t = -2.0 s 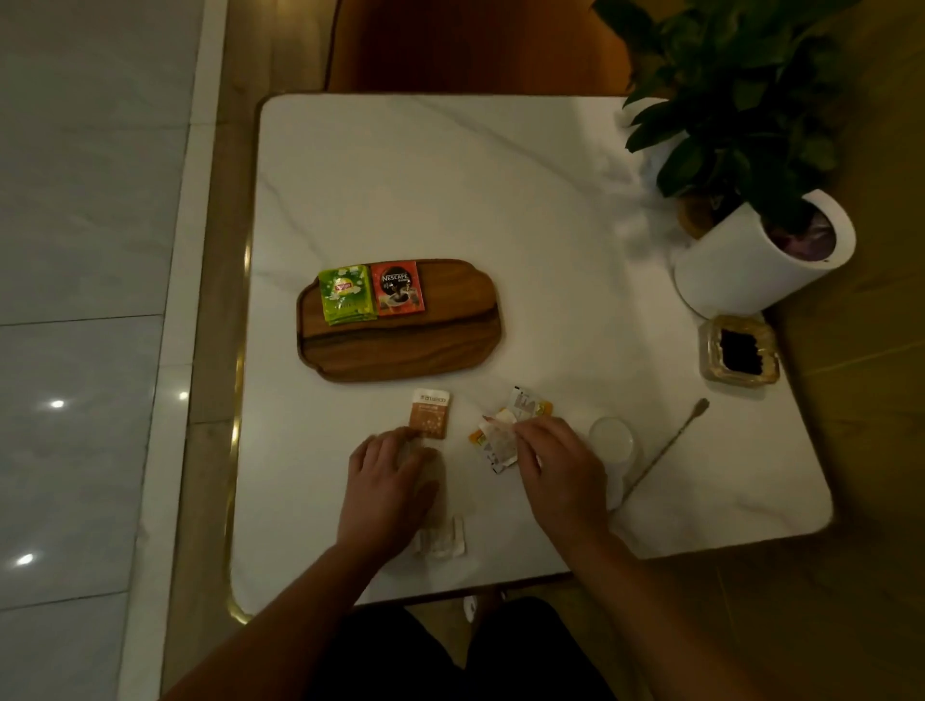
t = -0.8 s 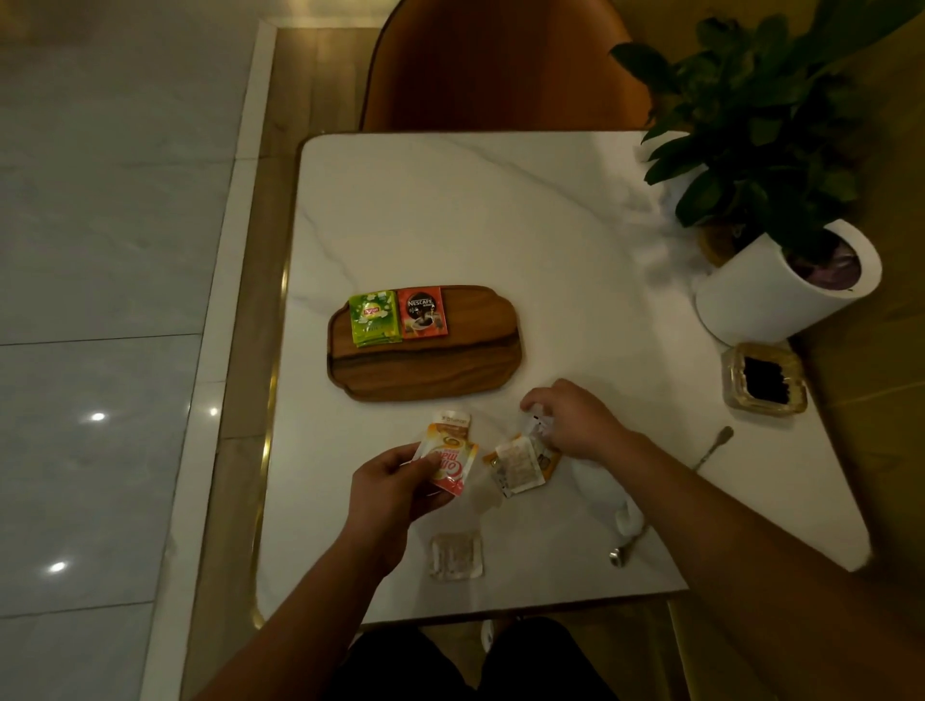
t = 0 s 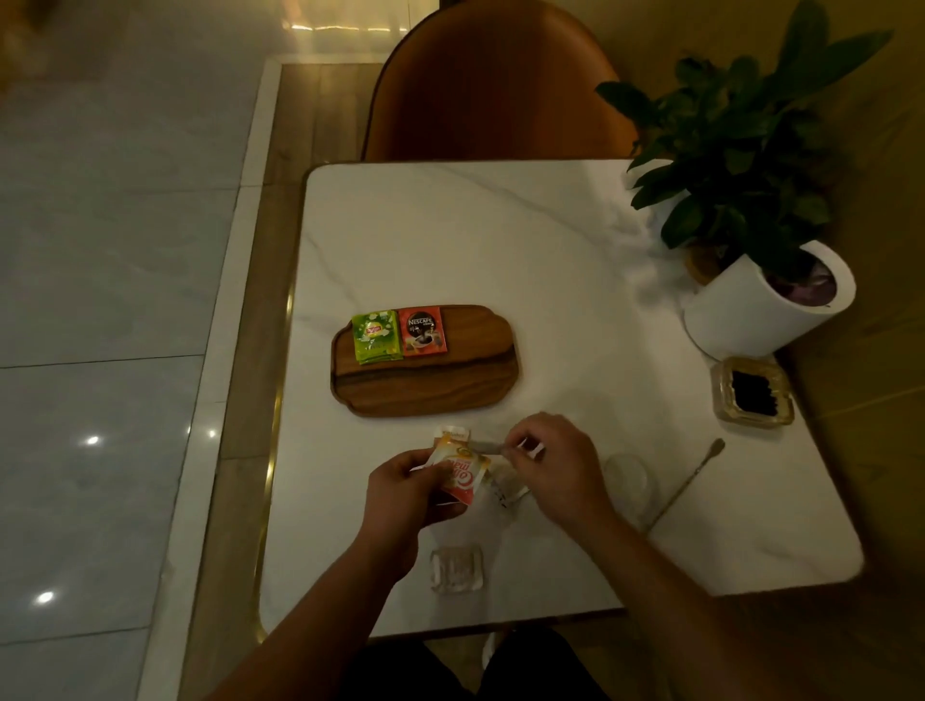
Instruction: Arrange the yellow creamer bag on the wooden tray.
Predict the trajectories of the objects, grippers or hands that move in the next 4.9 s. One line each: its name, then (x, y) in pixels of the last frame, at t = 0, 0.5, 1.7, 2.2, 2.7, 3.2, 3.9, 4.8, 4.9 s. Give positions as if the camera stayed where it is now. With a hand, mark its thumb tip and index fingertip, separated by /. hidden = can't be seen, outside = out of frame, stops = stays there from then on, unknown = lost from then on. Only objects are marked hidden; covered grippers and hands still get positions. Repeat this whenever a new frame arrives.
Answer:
yellow and red creamer packet: (457, 471) (438, 463) (456, 455) hidden hidden hidden hidden hidden hidden
yellow and red creamer packet: (499, 449) (476, 473) (488, 472) (460, 480) (457, 473) (466, 445) (438, 453) (408, 463) (407, 467)
brown and white sugar packet: (507, 481) hidden hidden hidden hidden hidden (507, 467) (461, 485) (461, 485)
left hand: (446, 465)/(447, 454) (445, 471)/(436, 449) (458, 466)/(454, 449) (444, 466)/(454, 445) (450, 447)/(460, 437) (441, 440)/(458, 449) (418, 454)/(429, 457) (390, 468)/(400, 470) (389, 471)/(399, 472)
right hand: (507, 455)/(509, 455) (503, 476)/(505, 447) (492, 471)/(491, 471) (480, 450)/(469, 440) (479, 462)/(472, 478) (491, 453)/(479, 458) (520, 455)/(518, 441) (497, 512)/(504, 470) (500, 512)/(508, 477)

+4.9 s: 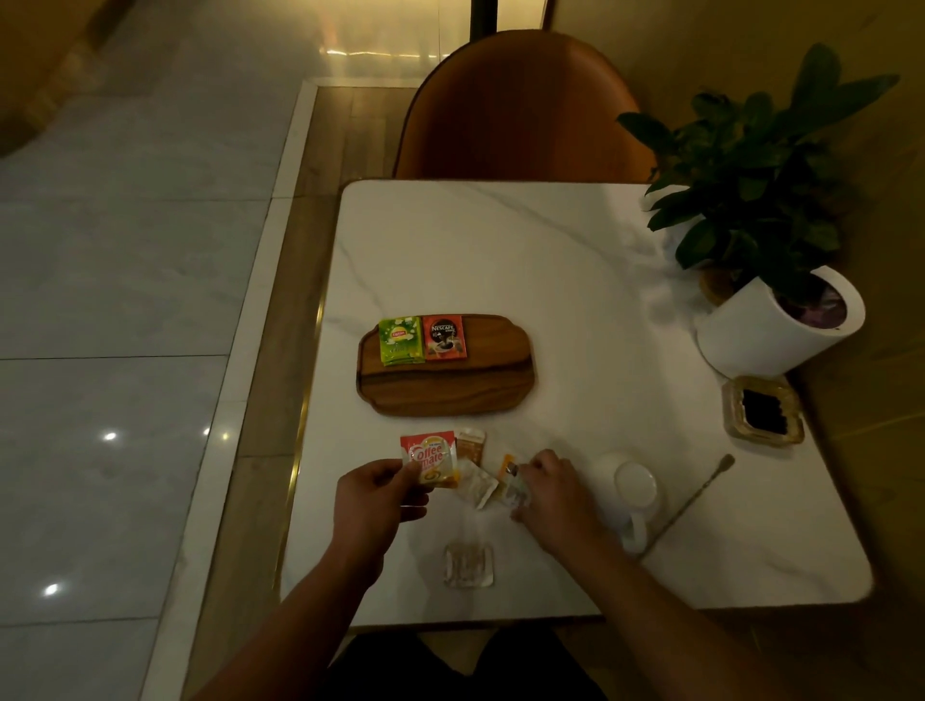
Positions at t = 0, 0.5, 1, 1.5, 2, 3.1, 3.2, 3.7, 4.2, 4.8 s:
yellow and red creamer packet: (429, 458) (436, 467) (460, 469) (446, 456) hidden hidden hidden hidden hidden hidden
yellow and red creamer packet: (512, 478) (528, 452) (510, 473) (471, 468) (490, 464) (510, 449) (515, 449) (491, 434) (452, 394) (494, 335)
left hand: (411, 463)/(421, 464) (418, 470)/(428, 473) (443, 469)/(454, 476) (443, 472)/(454, 479) (463, 467)/(469, 469) (488, 446)/(497, 451) (492, 445)/(501, 450) (468, 430)/(478, 436) (409, 394)/(417, 394) (399, 423)/(380, 402)
right hand: (512, 511)/(521, 479) (550, 460)/(540, 455) (514, 453)/(506, 432) (486, 444)/(496, 429) (511, 456)/(511, 447) (524, 457)/(523, 448) (530, 456)/(527, 445) (507, 442)/(504, 435) (471, 409)/(470, 402) (511, 341)/(514, 338)

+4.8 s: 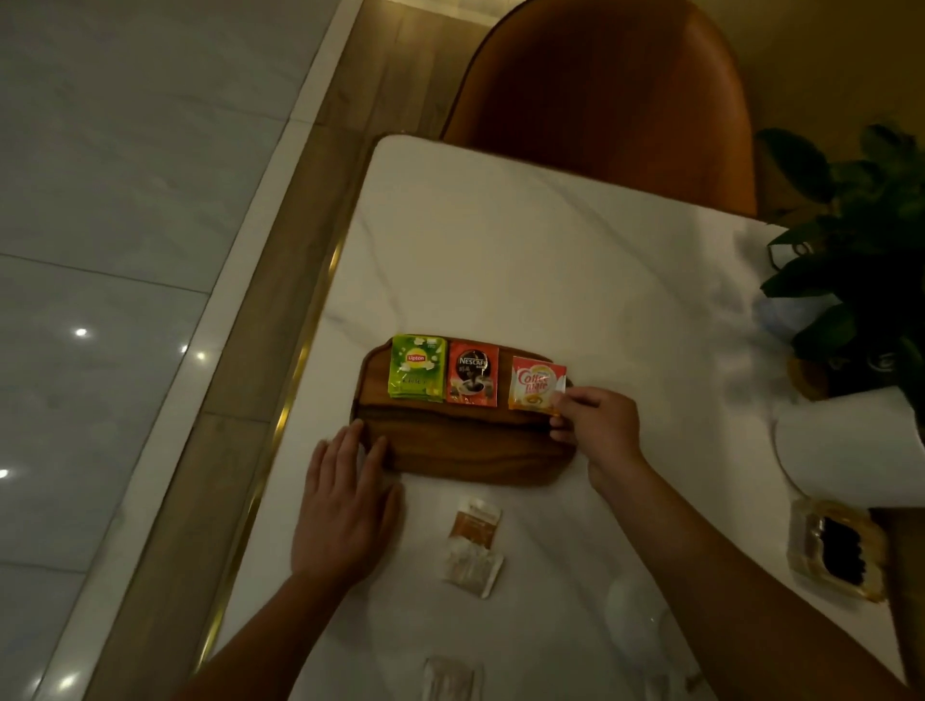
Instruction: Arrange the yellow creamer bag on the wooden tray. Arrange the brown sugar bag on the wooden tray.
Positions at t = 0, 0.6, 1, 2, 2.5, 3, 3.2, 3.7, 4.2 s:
brown and white sugar packet: (473, 568) (473, 568) (473, 568) (473, 568) (473, 568) (473, 568) (473, 568) (470, 561) (441, 581)
left hand: (397, 483)/(377, 441) (392, 487)/(378, 441) (392, 487)/(376, 440) (392, 488)/(377, 440) (392, 487)/(377, 439) (392, 491)/(375, 438) (379, 512)/(371, 471) (444, 539)/(450, 516) (429, 578)/(436, 586)
right hand: (556, 397)/(559, 393) (548, 389)/(553, 384) (546, 389)/(557, 385) (524, 409)/(529, 364) (520, 412)/(533, 362) (533, 426)/(541, 397) (512, 513)/(510, 502) (485, 578)/(492, 557) (474, 570)/(468, 566)

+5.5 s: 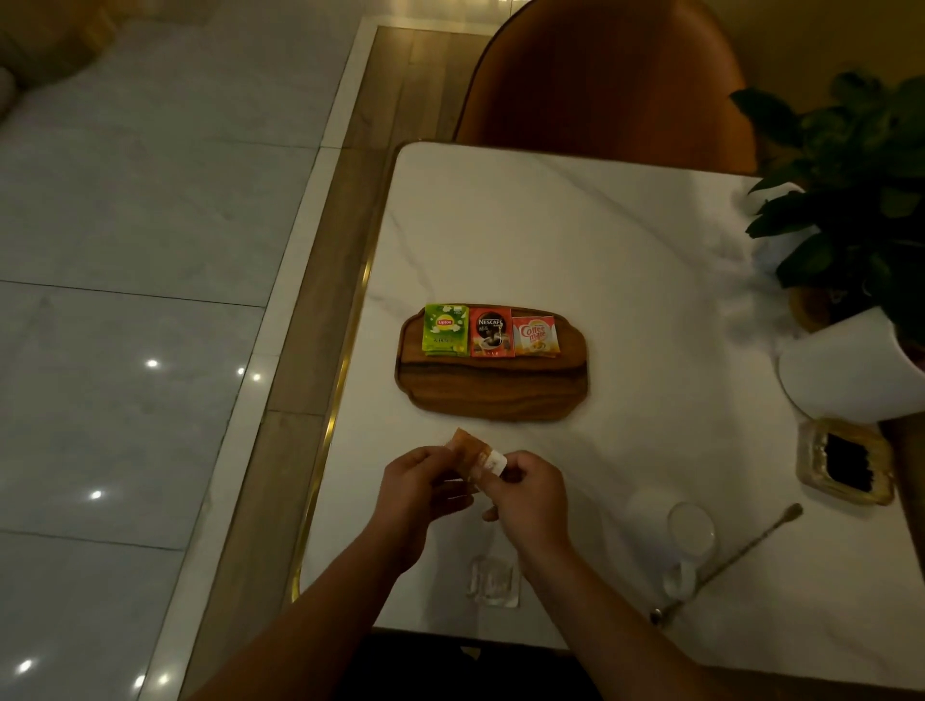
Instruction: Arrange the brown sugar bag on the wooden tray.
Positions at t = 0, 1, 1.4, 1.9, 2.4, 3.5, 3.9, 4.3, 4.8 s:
brown and white sugar packet: (477, 455) (447, 475) (443, 482) hidden hidden hidden hidden hidden hidden
brown and white sugar packet: (493, 581) (490, 580) (511, 504) (471, 468) (496, 464) (491, 481) (499, 475) (490, 461) (487, 462)
left hand: (454, 448)/(466, 456) (432, 479)/(435, 481) (437, 489)/(436, 489) (463, 481)/(469, 475) (465, 475)/(481, 472) (483, 470)/(494, 463) (485, 461)/(503, 456) (497, 461)/(499, 443) (478, 462)/(483, 451)
right hand: (474, 463)/(486, 467) (498, 584)/(497, 553) (523, 504)/(530, 509) (478, 494)/(468, 482) (507, 482)/(511, 475) (503, 471)/(512, 468) (509, 461)/(520, 462) (514, 456)/(507, 457) (506, 466)/(501, 464)

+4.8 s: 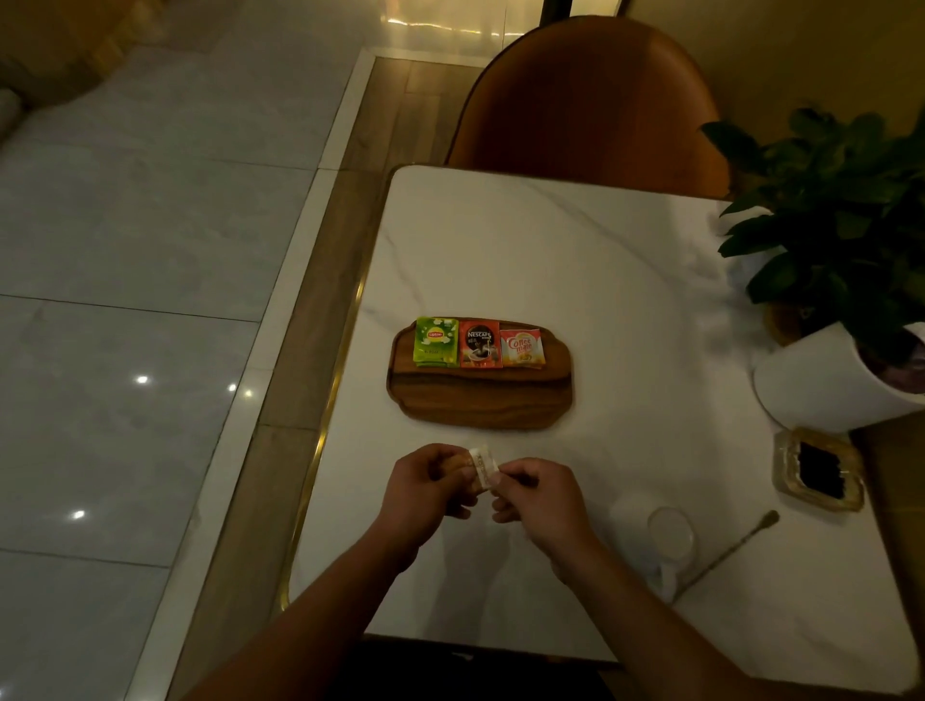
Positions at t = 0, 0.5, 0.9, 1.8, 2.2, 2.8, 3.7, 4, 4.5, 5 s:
brown and white sugar packet: (474, 468) (469, 439) (475, 407) (480, 388) stops
left hand: (466, 467)/(470, 457) (470, 440)/(460, 423) (461, 404)/(452, 396) (468, 396)/(463, 378) (465, 403)/(466, 384) (466, 403)/(465, 383) (463, 397)/(460, 383) (462, 397)/(460, 383) (429, 426)/(429, 399) (418, 467)/(394, 437)
right hand: (492, 471)/(487, 468) (491, 449)/(485, 441) (493, 414)/(491, 410) (495, 397)/(507, 387) (495, 411)/(497, 385) (491, 405)/(496, 378) (496, 402)/(498, 379) (496, 399)/(499, 377) (521, 396)/(526, 386) (666, 449)/(666, 450)

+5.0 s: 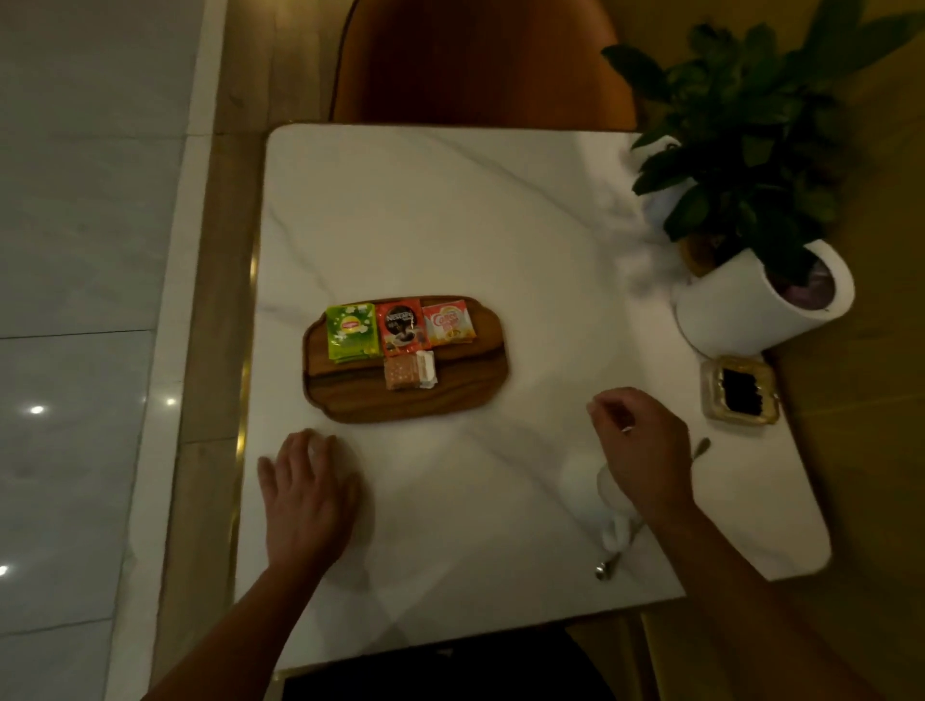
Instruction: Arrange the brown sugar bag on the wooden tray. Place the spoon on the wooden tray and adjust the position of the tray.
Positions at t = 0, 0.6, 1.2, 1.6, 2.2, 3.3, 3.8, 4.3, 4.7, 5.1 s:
long twisted metal spoon: (652, 510) (653, 510) (660, 485) (601, 392) (425, 395) (423, 403) (421, 401) (411, 392) stops
right hand: (604, 410)/(604, 411) (644, 491)/(658, 513) (660, 480)/(660, 486) (597, 400)/(598, 398) (431, 391)/(433, 391) (513, 384)/(524, 376) (517, 390)/(515, 388) (504, 389)/(502, 386) (504, 372)/(501, 371) (501, 375)/(501, 371)

